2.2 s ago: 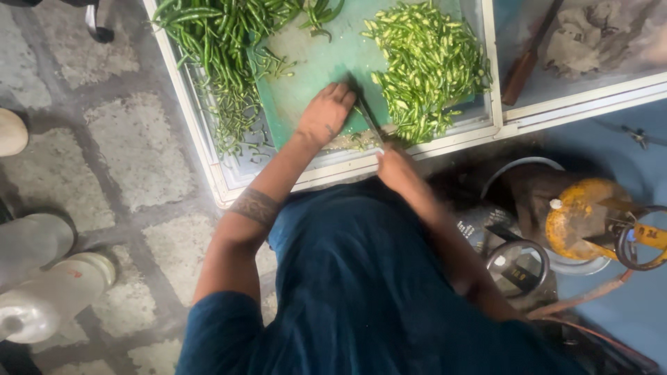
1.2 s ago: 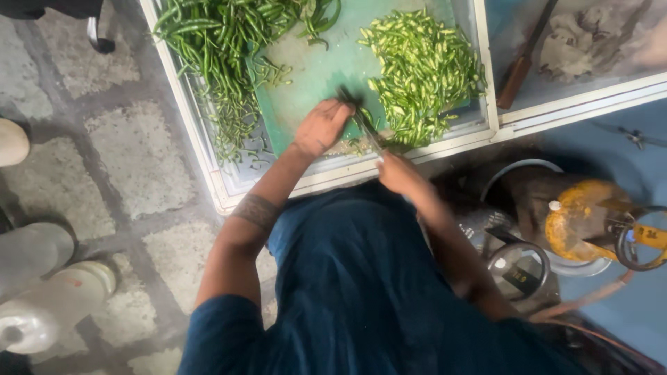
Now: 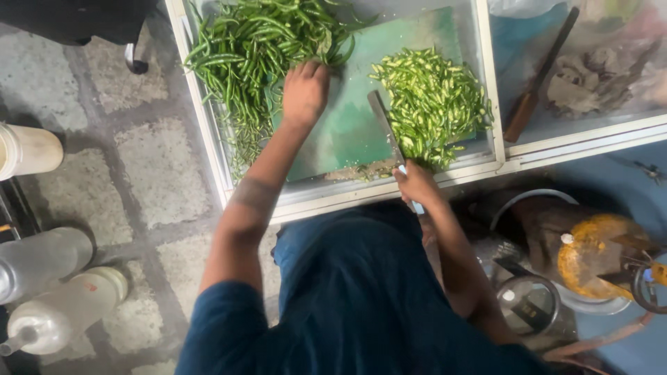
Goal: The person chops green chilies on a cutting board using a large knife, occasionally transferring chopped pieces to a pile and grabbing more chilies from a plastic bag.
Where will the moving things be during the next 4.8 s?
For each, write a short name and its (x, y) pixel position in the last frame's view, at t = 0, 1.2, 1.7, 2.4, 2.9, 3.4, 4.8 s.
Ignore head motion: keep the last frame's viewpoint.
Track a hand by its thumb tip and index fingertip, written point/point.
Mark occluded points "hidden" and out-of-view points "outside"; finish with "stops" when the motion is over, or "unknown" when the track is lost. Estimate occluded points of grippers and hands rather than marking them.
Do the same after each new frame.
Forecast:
large knife with light blue handle: (396, 150) (377, 156) (382, 157) (372, 151) (375, 165) (385, 151) (388, 148)
small bunch of green chilies: (316, 63) (358, 138) (359, 137) (357, 140) (357, 144) hidden hidden
left hand: (323, 83)/(324, 74) (344, 135)/(349, 131) (345, 138)/(352, 133) (344, 146)/(356, 138) (353, 143)/(350, 137) (279, 114)/(273, 99) (355, 137)/(356, 135)
right hand: (394, 170)/(403, 176) (382, 179)/(390, 177) (386, 183)/(395, 180) (377, 176)/(387, 175) (376, 183)/(385, 185) (382, 172)/(393, 179) (384, 166)/(394, 169)

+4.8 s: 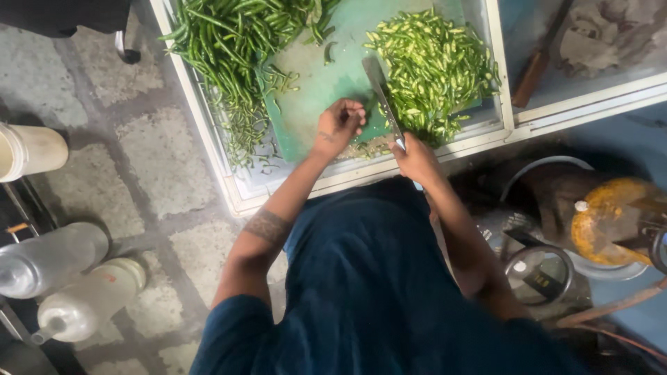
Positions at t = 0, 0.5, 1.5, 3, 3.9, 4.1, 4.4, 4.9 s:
large knife with light blue handle: (394, 123) (383, 123) (377, 132) (393, 153) (375, 133) (388, 146) (382, 137) (384, 134)
left hand: (358, 114)/(359, 111) (354, 120)/(354, 112) (353, 119)/(359, 114) (351, 120)/(357, 115) (347, 122)/(355, 115) (346, 123)/(355, 116) (349, 121)/(350, 112) (340, 124)/(346, 113)
right hand: (390, 143)/(401, 145) (385, 148)/(396, 147) (378, 156)/(386, 157) (399, 172)/(407, 163) (382, 158)/(392, 147) (393, 164)/(399, 152) (388, 162)/(395, 155) (386, 149)/(396, 144)

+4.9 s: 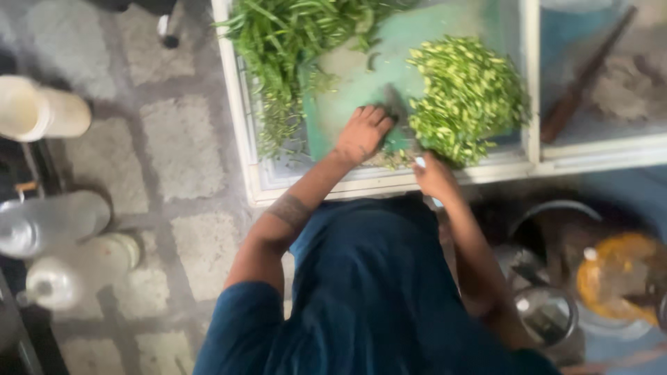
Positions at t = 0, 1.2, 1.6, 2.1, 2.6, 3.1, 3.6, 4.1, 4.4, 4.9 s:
large knife with light blue handle: (414, 148) (421, 141) (424, 143) (414, 137) (412, 148) (407, 141) (420, 163) (408, 145) (420, 162) (402, 144)
small bunch of green chilies: hidden (229, 21) (227, 34) (390, 124) (399, 126) (399, 127) (401, 133) (393, 125) stops
left hand: (378, 130)/(386, 120) (249, 34)/(243, 26) (238, 39)/(227, 35) (380, 127)/(384, 117) (388, 126)/(396, 122) (387, 132)/(398, 125) (389, 136)/(400, 128) (383, 128)/(390, 119) stops
right hand: (414, 162)/(424, 159) (417, 164)/(426, 171) (421, 164)/(429, 170) (416, 158)/(425, 159) (414, 170)/(422, 170) (410, 164)/(420, 165) (418, 174)/(425, 174) (408, 165)/(417, 165) (424, 179)/(430, 181) (407, 166)/(416, 164)

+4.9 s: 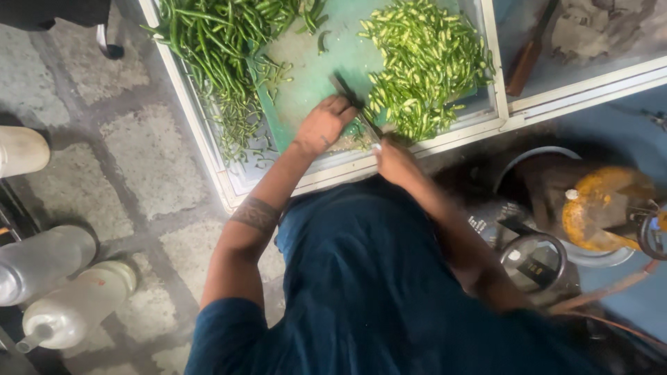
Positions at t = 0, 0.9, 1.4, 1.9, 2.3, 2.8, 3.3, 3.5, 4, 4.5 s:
large knife with light blue handle: (369, 130) (381, 122) (392, 125) (409, 97) (398, 117) (372, 116) (379, 130) (377, 133) (365, 121) (379, 140)
small bunch of green chilies: hidden hidden (162, 49) (250, 85) (346, 108) (361, 115) stops
left hand: (343, 121)/(354, 112) (326, 121)/(325, 106) (176, 55)/(165, 54) (264, 97)/(248, 80) (355, 125)/(353, 112) (344, 113)/(349, 108) (345, 114)/(349, 108) stops
right hand: (378, 152)/(387, 148) (386, 144)/(394, 139) (393, 145)/(404, 146) (412, 118)/(424, 123) (401, 135)/(410, 138) (381, 143)/(389, 140) (387, 152)/(394, 148) (382, 152)/(389, 150) (374, 148)/(382, 145) (381, 153)/(391, 153)

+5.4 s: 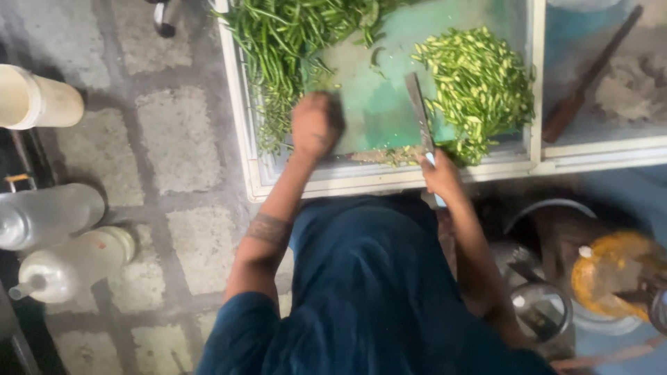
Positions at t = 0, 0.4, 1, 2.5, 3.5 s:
large knife with light blue handle: (425, 138) (425, 137) (427, 122) (417, 160) (410, 152)
small bunch of green chilies: hidden (270, 36) (393, 119) (398, 122) (389, 119)
left hand: (331, 114)/(332, 102) (286, 37)/(272, 44) (379, 122)/(383, 113) (384, 125)/(395, 120) (374, 121)/(382, 115)
right hand: (420, 159)/(426, 163) (418, 160)/(423, 165) (423, 142)/(428, 146) (417, 176)/(425, 167) (413, 171)/(423, 165)

